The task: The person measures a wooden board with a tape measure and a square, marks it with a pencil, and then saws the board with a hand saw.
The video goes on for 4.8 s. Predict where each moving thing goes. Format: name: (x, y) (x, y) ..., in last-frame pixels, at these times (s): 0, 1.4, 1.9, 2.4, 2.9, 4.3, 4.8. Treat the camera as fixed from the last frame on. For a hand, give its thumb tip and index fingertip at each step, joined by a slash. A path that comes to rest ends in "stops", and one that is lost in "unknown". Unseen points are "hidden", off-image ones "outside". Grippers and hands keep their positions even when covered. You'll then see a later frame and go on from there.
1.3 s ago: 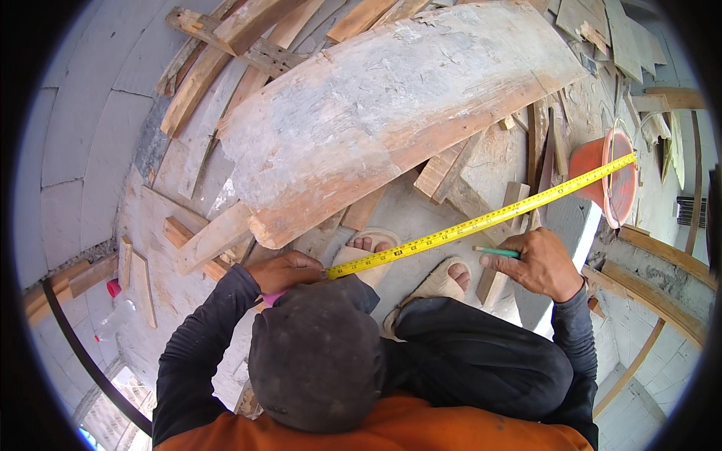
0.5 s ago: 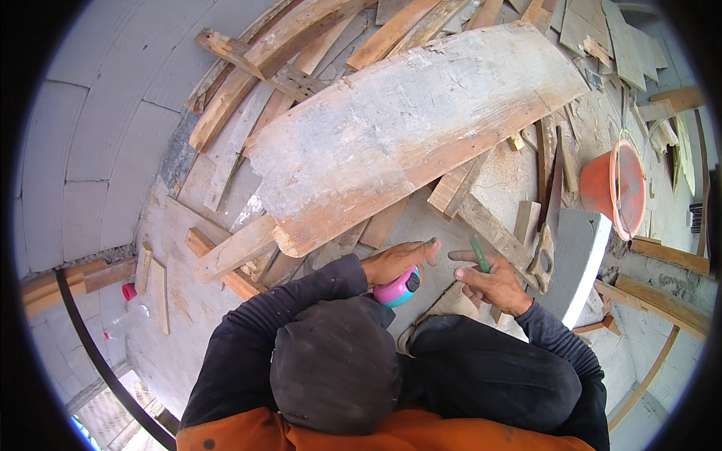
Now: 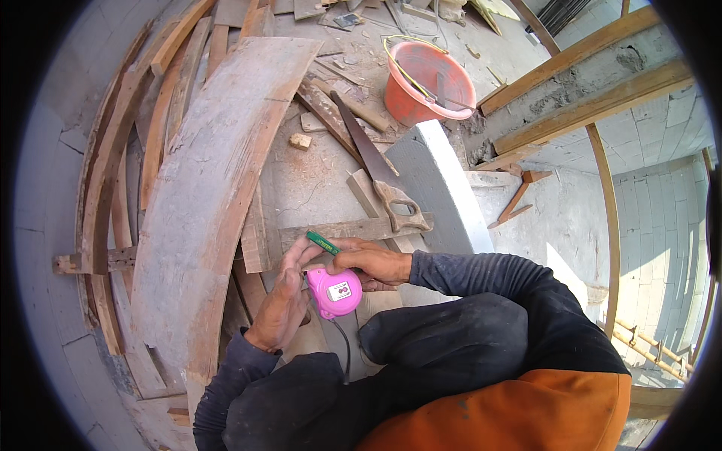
pink tape measure: (335, 291) (461, 184) stops
green carpenter pencil: (324, 244) (441, 91) (473, 30) (196, 344) (217, 319) (215, 319) (221, 318)
metal try square: (447, 97) (432, 92) (469, 18) (147, 306) (185, 304) (194, 304) (192, 304)
left hand: (286, 269)/(303, 236) (111, 292)/(112, 279) (122, 324)/(122, 304) (195, 352)/(195, 343) (228, 352)/(223, 345) (246, 363)/(225, 347) (247, 353)/(198, 294)
right hand: (331, 264)/(317, 260) (434, 103)/(442, 101) (464, 52)/(467, 35) (213, 328)/(200, 312) (244, 317)/(243, 304) (238, 320)/(245, 329) (240, 317)/(246, 325)

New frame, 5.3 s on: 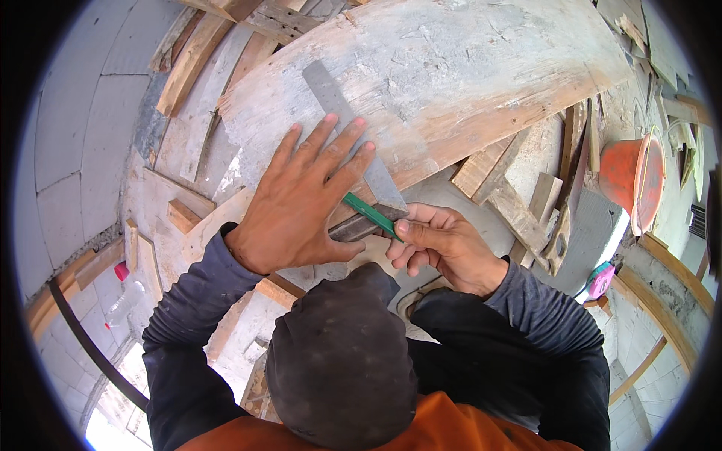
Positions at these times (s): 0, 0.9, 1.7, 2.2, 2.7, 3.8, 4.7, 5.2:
green carpenter pencil: (365, 211) (371, 219) (372, 220) (426, 238) (491, 48) (359, 19) (359, 24) (396, 93)
right hand: (398, 222)/(388, 229) (399, 216)/(387, 229) (399, 217)/(385, 226) (454, 264)/(438, 265) (448, 106)/(431, 90) (330, 50)/(344, 46) (336, 47)/(364, 54) (367, 101)/(369, 96)

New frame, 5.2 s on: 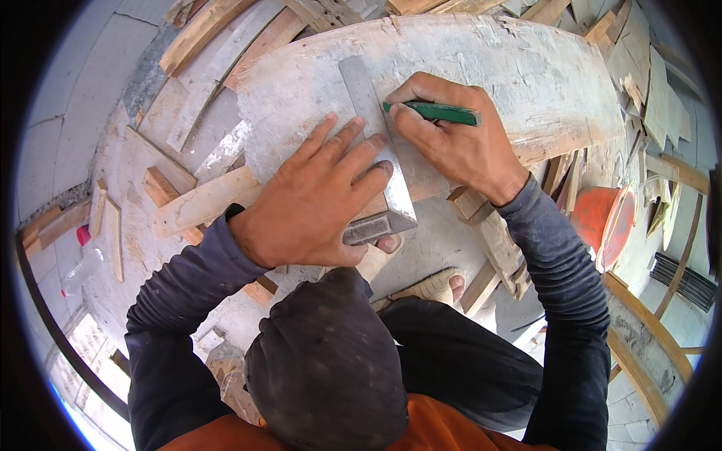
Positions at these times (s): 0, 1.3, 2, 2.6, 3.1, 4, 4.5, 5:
green carpenter pencil: (431, 112) (419, 58) (411, 46) (435, 112) (475, 195) (610, 214) hidden hidden
metal try square: (381, 149) (380, 148) (381, 149) (367, 122) (368, 124) (298, 92) (599, 144) (669, 258)
left hand: (362, 240)/(385, 168) (361, 241)/(385, 168) (360, 241)/(385, 168) (339, 191)/(360, 144) (351, 205)/(354, 170) (307, 154)/(305, 127) (513, 217)/(518, 169) (302, 39)/(300, 14)
right hand: (403, 112)/(403, 107) (390, 59)/(392, 54) (379, 57)/(386, 52) (401, 112)/(405, 105) (439, 187)/(443, 177) (609, 223)/(591, 218) (580, 224)/(539, 169) (631, 241)/(627, 224)

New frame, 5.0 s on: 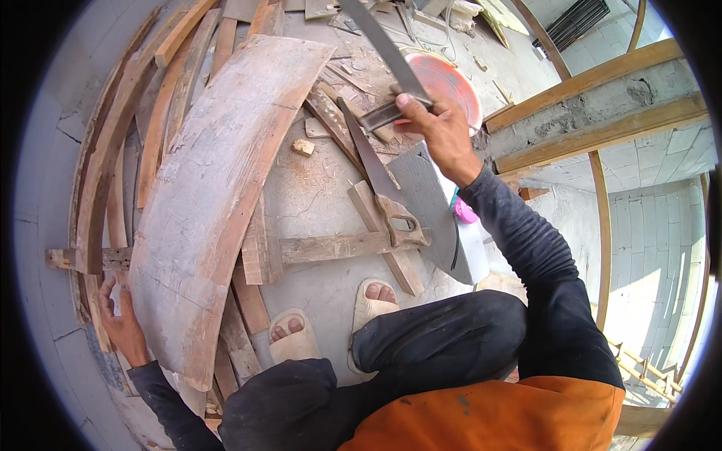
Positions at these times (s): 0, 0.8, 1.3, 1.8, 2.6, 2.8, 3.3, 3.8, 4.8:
metal try square: (397, 68) (430, 91) stops
hand saw with wooden handle: (380, 178) (370, 171) (388, 133) (253, 89) (227, 327) (231, 325) (227, 328) (210, 333) (186, 327)
wide cement-stained wooden board: (214, 186) (228, 205) (233, 204) (243, 210) (245, 201) stops
left hand: (125, 290)/(115, 278) (143, 301)/(145, 304) (148, 286)/(151, 289) (164, 304)/(164, 302) stops
right hand: (401, 103)/(391, 97) (389, 249)/(382, 200) (442, 150)/(450, 119) (478, 295)/(453, 152) (336, 357)/(297, 319) (342, 354)/(301, 319) (323, 353)/(287, 322) (268, 354)/(240, 316) (241, 348)/(215, 316)

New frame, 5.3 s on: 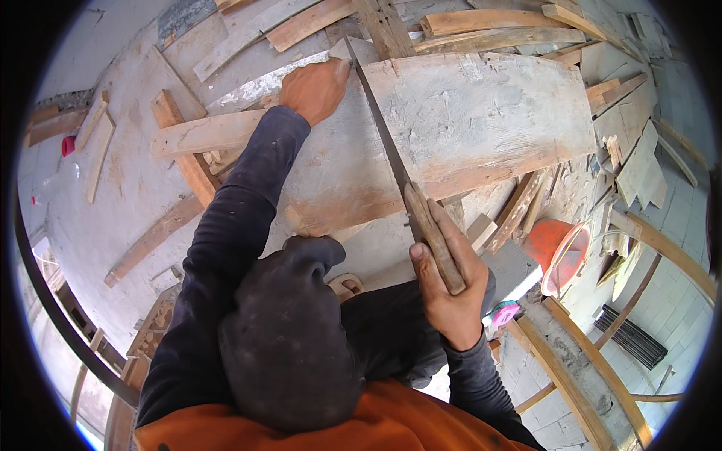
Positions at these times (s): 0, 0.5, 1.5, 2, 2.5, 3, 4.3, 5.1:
hand saw with wooden handle: (398, 167) (372, 97) (394, 156) (369, 99) (378, 115) (405, 185) (421, 206) (380, 110)
wide cement-stained wooden board: (448, 124) (448, 123) (443, 124) (447, 123) (449, 124) (442, 125) (461, 116) (457, 105)
left hand: (346, 64)/(335, 73) (346, 64)/(336, 72) (348, 63)/(337, 71) (347, 64)/(335, 74) (349, 66)/(335, 76) (350, 64)/(338, 73) (347, 85)/(324, 52) (339, 84)/(314, 51)
right hand: (404, 217)/(422, 175) (397, 189)/(412, 150) (412, 216)/(427, 178) (389, 169)/(400, 136) (404, 197)/(418, 161) (418, 239)/(435, 199) (433, 306)/(455, 269) (408, 219)/(422, 170)

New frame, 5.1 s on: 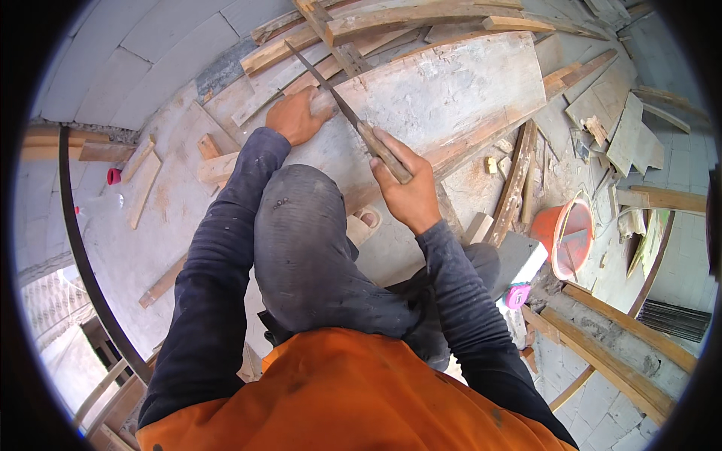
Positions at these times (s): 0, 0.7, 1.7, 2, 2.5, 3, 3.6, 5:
hand saw with wooden handle: (350, 114) (379, 171) (365, 136) (384, 172) (392, 181) (398, 184) (350, 129) (385, 168)
wide cement-stained wooden board: (415, 113) (401, 111) (390, 106) stops
left hand: (332, 113)/(314, 96) (324, 110)/(305, 94) (322, 110)/(305, 92) (319, 110)/(300, 94) (318, 110)/(300, 94) (318, 111)/(299, 95) (318, 112)/(298, 94) (320, 97)/(304, 105)
right hand: (381, 180)/(385, 147) (400, 221)/(402, 185) (395, 188)/(397, 157) (414, 226)/(414, 192) (420, 229)/(420, 195) (425, 227)/(425, 194) (389, 184)/(387, 152) (408, 205)/(406, 174)

